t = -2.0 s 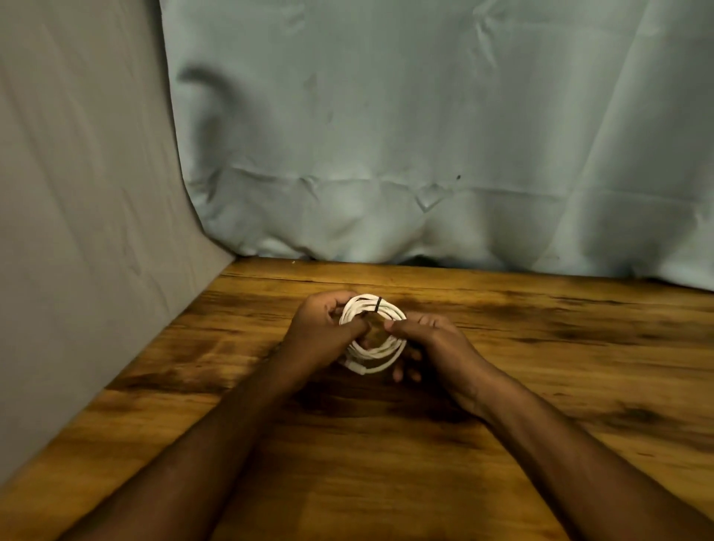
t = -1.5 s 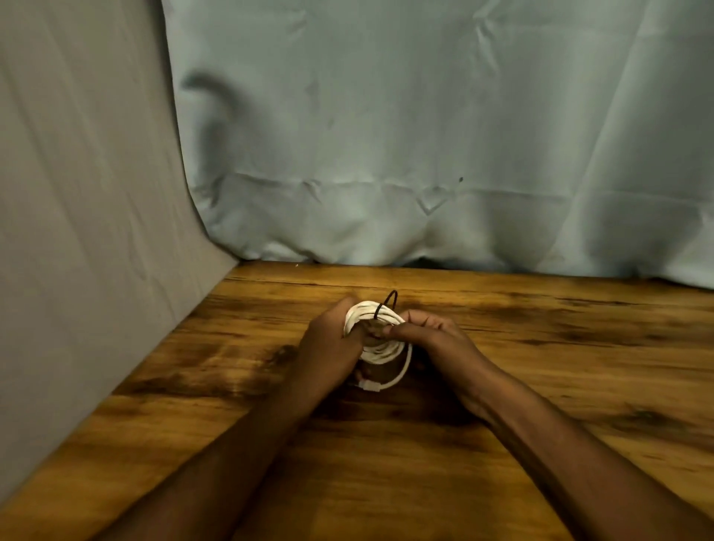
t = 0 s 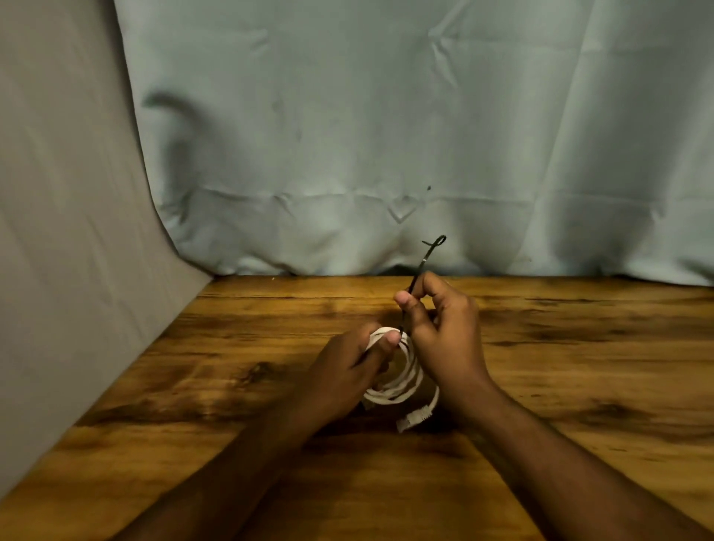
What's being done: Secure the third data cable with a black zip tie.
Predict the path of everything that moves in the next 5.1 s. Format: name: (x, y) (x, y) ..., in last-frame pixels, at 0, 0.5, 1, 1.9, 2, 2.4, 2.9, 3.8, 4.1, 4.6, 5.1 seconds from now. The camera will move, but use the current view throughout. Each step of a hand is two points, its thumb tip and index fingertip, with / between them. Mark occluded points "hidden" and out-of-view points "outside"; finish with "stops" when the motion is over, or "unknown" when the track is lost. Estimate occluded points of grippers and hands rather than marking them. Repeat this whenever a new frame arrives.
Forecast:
coiled white data cable: (393, 370) (399, 372) (378, 355) (370, 375) (367, 375) (362, 372) (369, 364) (383, 368) (383, 367) (389, 368) (367, 358)
black zip tie: (418, 276) (405, 308) hidden hidden hidden hidden (381, 353) (396, 302) (393, 308) (387, 336) (356, 330)
left hand: (396, 332)/(398, 348) (401, 347)/(403, 315) (372, 326)/(373, 325) (361, 331)/(375, 343) (363, 329)/(377, 339) (357, 314)/(374, 330) (375, 330)/(383, 317) (388, 342)/(383, 332) (383, 339)/(382, 322) (387, 337)/(393, 315) (361, 329)/(358, 329)
right hand: (402, 293)/(418, 310) (388, 307)/(391, 321) (372, 320)/(374, 300) (367, 353)/(367, 333) (366, 352)/(364, 335) (372, 338)/(372, 340) (377, 321)/(382, 328) (387, 309)/(396, 320) (383, 311)/(391, 324) (377, 331)/(367, 339) (365, 329)/(372, 322)

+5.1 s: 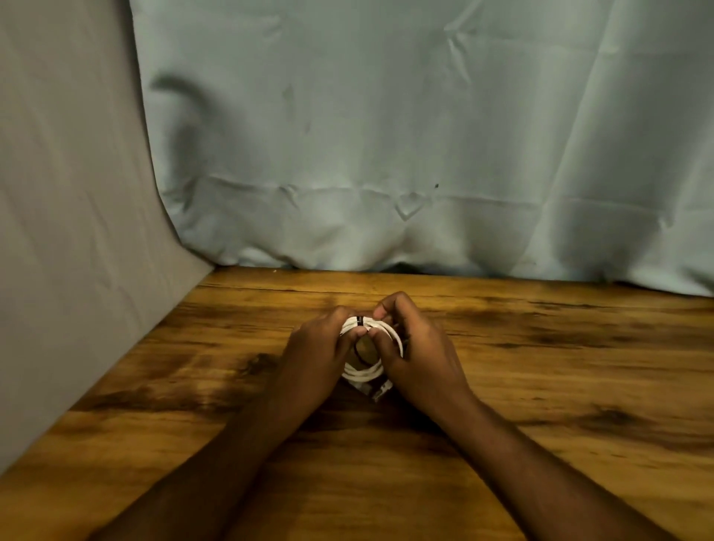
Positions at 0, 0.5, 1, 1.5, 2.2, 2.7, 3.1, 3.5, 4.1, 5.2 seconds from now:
coiled white data cable: (369, 354) (363, 353) (369, 353) (375, 357) (387, 371) (368, 356) (370, 360) (355, 361) (356, 359) (373, 343)
black zip tie: (360, 325) (364, 319) (386, 311) (395, 315) (397, 337) (366, 323) (364, 330) (362, 322) hidden (367, 312)
left hand: (364, 324)/(361, 324) (364, 322)/(376, 331) (367, 315)/(369, 316) (380, 332)/(375, 324) (395, 344)/(397, 320) (366, 324)/(368, 320) (358, 327)/(370, 347) (355, 320)/(372, 331) (353, 312)/(373, 323) (359, 314)/(360, 316)
right hand: (369, 324)/(377, 318) (370, 332)/(378, 315) (385, 309)/(390, 319) (383, 309)/(398, 322) (385, 313)/(386, 330) (367, 338)/(367, 317) (372, 347)/(366, 336) (361, 344)/(356, 331) (357, 330)/(361, 328) (384, 319)/(390, 321)

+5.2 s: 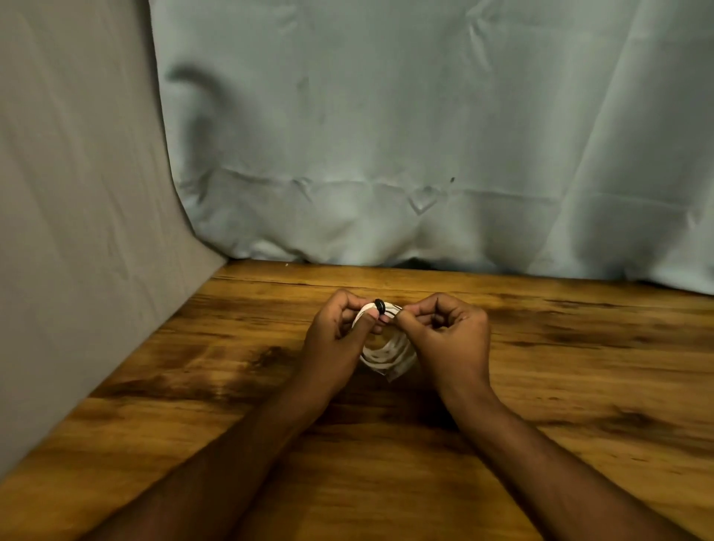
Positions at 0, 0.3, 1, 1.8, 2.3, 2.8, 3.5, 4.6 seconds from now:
coiled white data cable: (386, 338) (384, 329) (382, 322) (376, 312) (370, 324) (374, 324) (375, 322) (382, 306)
black zip tie: (380, 307) (385, 303) (387, 304) (390, 312) (380, 306) (387, 312) (386, 310) (403, 312)
left hand: (372, 308)/(373, 310) (380, 309)/(376, 307) (379, 312)/(377, 307) (383, 318)/(381, 314) (373, 314)/(372, 305) (380, 320)/(377, 313) (381, 320)/(378, 311) (390, 333)/(407, 310)
right hand: (398, 313)/(404, 316) (401, 315)/(404, 320) (405, 307)/(405, 311) (402, 313)/(399, 314) (392, 311)/(396, 304) (396, 314)/(392, 315) (397, 311)/(392, 312) (400, 316)/(417, 345)

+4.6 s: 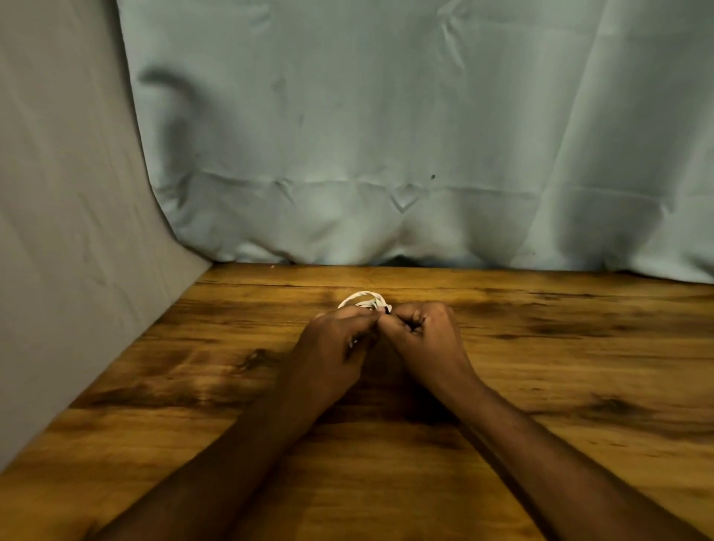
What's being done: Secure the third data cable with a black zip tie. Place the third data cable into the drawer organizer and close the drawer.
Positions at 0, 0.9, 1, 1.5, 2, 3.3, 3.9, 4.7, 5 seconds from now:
coiled white data cable: (364, 305) (364, 326) (360, 327) (382, 342) (616, 442) hidden hidden hidden hidden
black zip tie: (385, 310) (354, 296) (350, 297) (366, 317) (597, 386) hidden hidden hidden hidden
left hand: (373, 331)/(389, 308) (337, 307)/(352, 293) (334, 307)/(348, 293) (354, 325)/(349, 328) (542, 404)/(549, 400) unknown
right hand: (382, 314)/(401, 342) (389, 318)/(382, 299) (387, 322)/(381, 304) (410, 330)/(412, 320) (664, 432)/(669, 429) unknown

